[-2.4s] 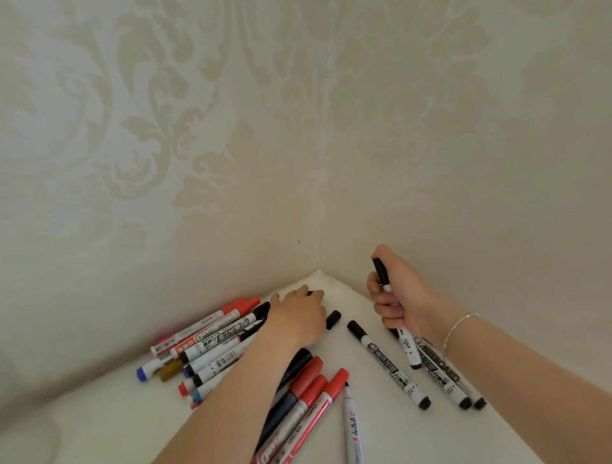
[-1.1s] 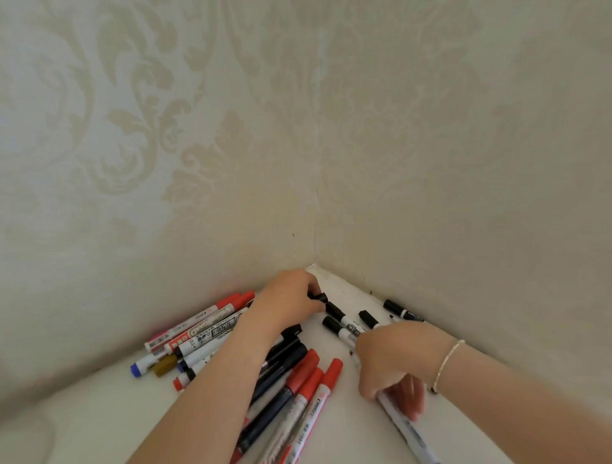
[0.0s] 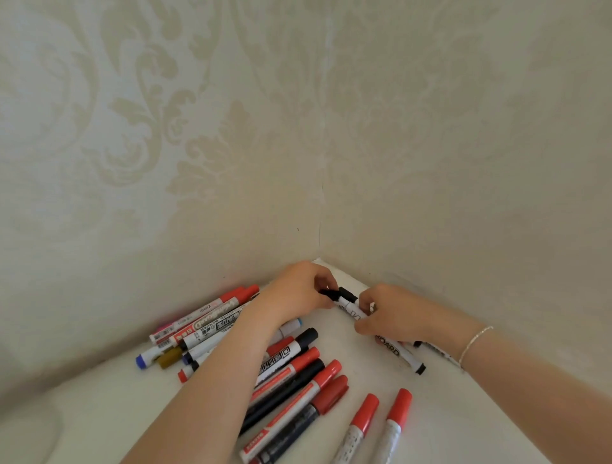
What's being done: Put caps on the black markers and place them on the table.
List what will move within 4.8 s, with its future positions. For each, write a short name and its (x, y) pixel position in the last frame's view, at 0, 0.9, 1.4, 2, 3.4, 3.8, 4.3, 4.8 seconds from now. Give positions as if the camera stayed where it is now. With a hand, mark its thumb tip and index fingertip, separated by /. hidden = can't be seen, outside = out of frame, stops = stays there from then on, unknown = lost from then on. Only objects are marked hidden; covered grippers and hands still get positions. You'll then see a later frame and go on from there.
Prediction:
black-capped white marker: (368, 320) (364, 301) (356, 290) (354, 281) (368, 312) (375, 324) stops
black WHITEBOARD marker: hidden hidden hidden hidden hidden hidden (421, 327) (372, 280)
black marker cap: (318, 302) (318, 302) (318, 302) (318, 302) (315, 295) (325, 277) (339, 270) (325, 243)
black marker cap: (329, 294) (322, 281) (322, 265) (326, 261) hidden hidden hidden hidden
left hand: (331, 303)/(337, 293) (318, 287)/(333, 278) (323, 257)/(327, 264) (325, 251)/(331, 260) (308, 291)/(307, 281) (319, 282)/(326, 270) (338, 281)/(336, 266) (323, 247)/(327, 243)
right hand: (355, 323)/(363, 319) (348, 299)/(353, 302) (341, 294)/(349, 296) (336, 273)/(338, 280) (346, 304)/(340, 282) (418, 304)/(408, 297) (394, 299)/(396, 299) (347, 267)/(347, 269)

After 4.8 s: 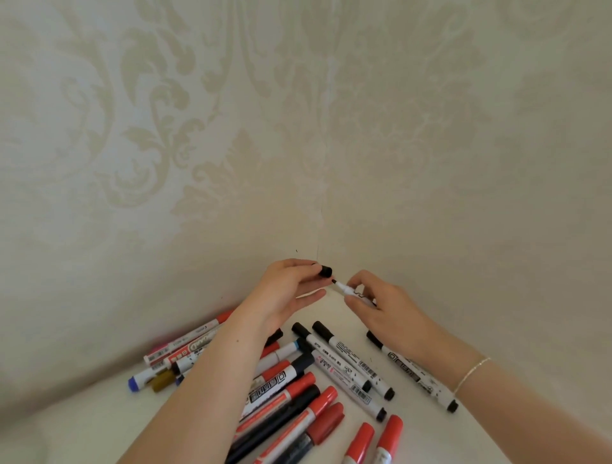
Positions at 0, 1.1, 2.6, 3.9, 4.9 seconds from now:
black WHITEBOARD marker: (341, 381) (341, 381) (341, 381) (341, 381) (323, 370)
black WHITEBOARD marker: (368, 304) (354, 301) (347, 303) (285, 259) (298, 263)
left hand: (321, 270)/(324, 266) (332, 277)/(328, 270) (317, 286)/(320, 283) (267, 231)/(261, 248) (283, 233)/(277, 252)
right hand: (344, 291)/(344, 293) (334, 296)/(321, 244) (321, 300)/(321, 300) (309, 332)/(308, 325) (304, 343)/(299, 334)

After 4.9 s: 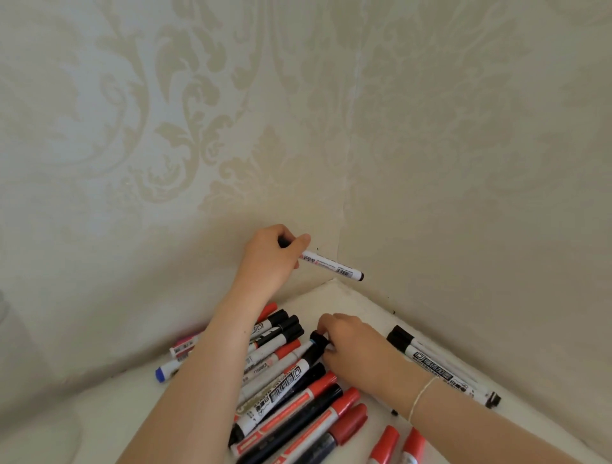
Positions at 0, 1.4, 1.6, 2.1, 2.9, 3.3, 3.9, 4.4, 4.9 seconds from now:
black-capped white marker: (443, 366) (434, 370) (431, 374) (423, 387) stops
black WHITEBOARD marker: (352, 371) (357, 374) (357, 374) (357, 374) (357, 374) (357, 374) (357, 374) (351, 373) (366, 291)
black WHITEBOARD marker: (322, 261) (340, 273) (342, 274) (340, 273) (332, 270) (332, 269) (332, 268) (326, 262) (327, 274)
slim black-capped marker: (449, 360) hidden hidden (415, 334) (403, 333) (407, 336) (405, 340) (403, 345) (403, 345)
left hand: (307, 231)/(301, 249) (326, 242)/(320, 258) (326, 243)/(321, 260) (325, 242)/(318, 259) (317, 241)/(314, 257) (316, 241)/(314, 255) (316, 240)/(314, 253) (307, 235)/(309, 248) (308, 262)/(317, 271)
right hand: (325, 342)/(320, 332) (395, 332)/(394, 338) (383, 324)/(379, 321) (392, 321)/(378, 318) (370, 319)/(361, 309) (374, 319)/(365, 309) (341, 318)/(342, 313) (316, 333)/(330, 340) (336, 264)/(328, 278)

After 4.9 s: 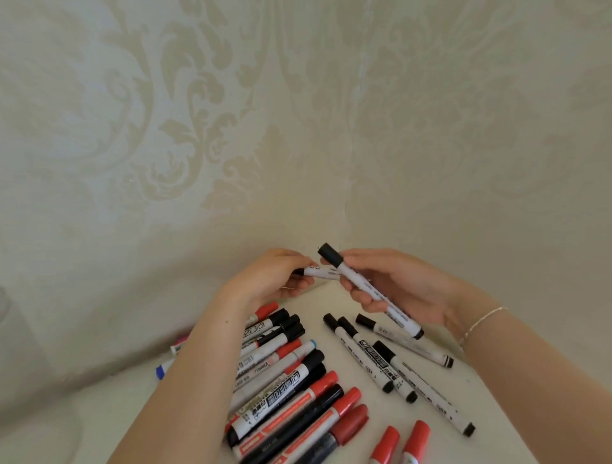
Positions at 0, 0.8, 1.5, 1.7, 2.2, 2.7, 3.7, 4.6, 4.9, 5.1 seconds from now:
black WHITEBOARD marker: (371, 291) (375, 303) (370, 320) (374, 328) (393, 316) (413, 330) hidden hidden hidden hidden
black WHITEBOARD marker: (330, 274) (362, 322) (365, 331) (365, 335) (349, 335) (328, 344) (334, 345) (389, 333) (427, 331) (446, 339)
left hand: (310, 261)/(319, 271) (338, 301)/(343, 290) (339, 312)/(345, 292) (339, 315)/(345, 290) (329, 313)/(335, 290) (311, 304)/(315, 305) (313, 307)/(318, 309) (354, 304)/(350, 307) (350, 319)/(343, 321) (364, 353)/(364, 345)
right hand: (340, 263)/(332, 278) (343, 287)/(333, 297) (341, 310)/(347, 302) (341, 310)/(346, 313) (353, 309)/(359, 312) (384, 328)/(388, 325) (353, 349)/(359, 347) (363, 332)/(357, 330) (404, 334)/(403, 332) (427, 354)/(425, 341)

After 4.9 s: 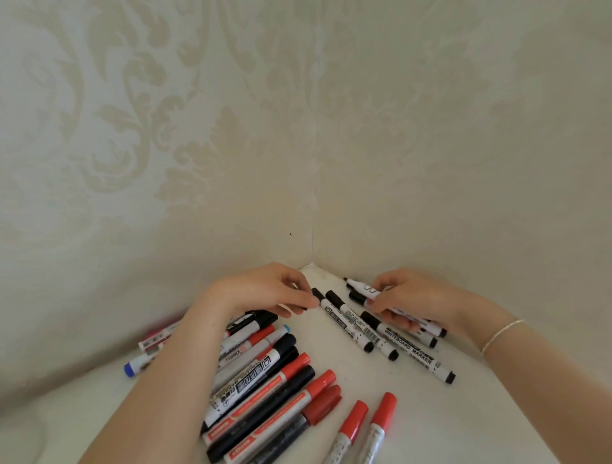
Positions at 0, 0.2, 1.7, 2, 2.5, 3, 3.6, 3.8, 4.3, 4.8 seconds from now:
black-capped white marker: (408, 347) (408, 347) (365, 305) (367, 322) (354, 313) (356, 307) (380, 308) (388, 314) (397, 337) (397, 337)
black WHITEBOARD marker: (395, 307) (414, 313) (379, 300) (378, 302) (370, 307) (361, 295) (386, 291) (391, 297) (384, 303) (358, 287)
left hand: (319, 301)/(313, 304) (334, 334)/(335, 325) (327, 287)/(334, 280) (334, 300)/(339, 288) (327, 295)/(318, 267) (323, 286)/(325, 283) (323, 327)/(324, 316) (330, 343)/(334, 331) (330, 344)/(326, 332) (315, 309)/(320, 300)
right hand: (373, 312)/(373, 310) (397, 329)/(395, 317) (361, 283)/(345, 296) (355, 287)/(339, 307) (341, 302)/(326, 306) (329, 299)/(327, 299) (356, 296)/(362, 297) (372, 299)/(374, 301) (366, 301)/(372, 299) (336, 302)/(340, 295)

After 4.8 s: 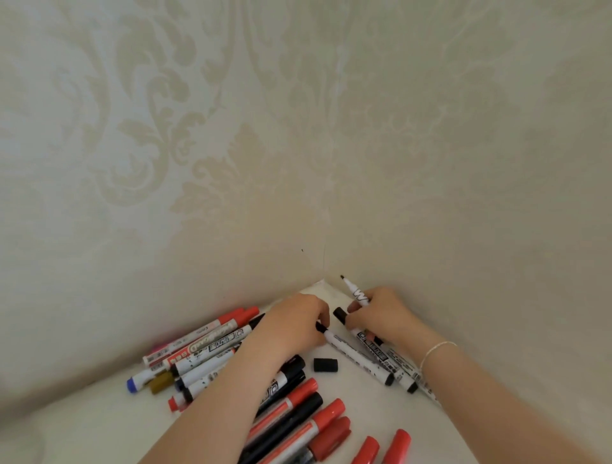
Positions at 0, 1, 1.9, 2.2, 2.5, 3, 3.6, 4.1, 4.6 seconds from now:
black-capped white marker: (354, 352) (352, 332) (352, 310) (377, 305) (378, 316) (366, 301) (369, 326) (364, 317) (350, 313)
black-capped white marker: (375, 349) (388, 333) (376, 360) stops
black WHITEBOARD marker: (371, 309) (383, 303) (363, 310) (387, 304) (391, 309) (375, 309) (371, 297) (376, 301) (361, 288)
black marker cap: (325, 365) (325, 365) (325, 365) (325, 365) (325, 365) (319, 284) (315, 269) (319, 288) (325, 275)
black marker cap: hidden hidden hidden (294, 295) (295, 290) (297, 280) hidden hidden hidden
left hand: (325, 331)/(330, 321) (326, 315)/(326, 314) (307, 254)/(301, 283) (305, 277)/(301, 298) (323, 326)/(326, 331) (332, 289)/(321, 282) (316, 266)/(324, 266) (321, 287)/(331, 283) (329, 262)/(323, 266)
right hand: (347, 325)/(351, 317) (345, 307)/(353, 307) (326, 291)/(321, 304) (347, 290)/(354, 297) (360, 302)/(364, 294) (361, 302)/(349, 313) (347, 311)/(341, 284) (336, 310)/(329, 291) (324, 283)/(332, 268)

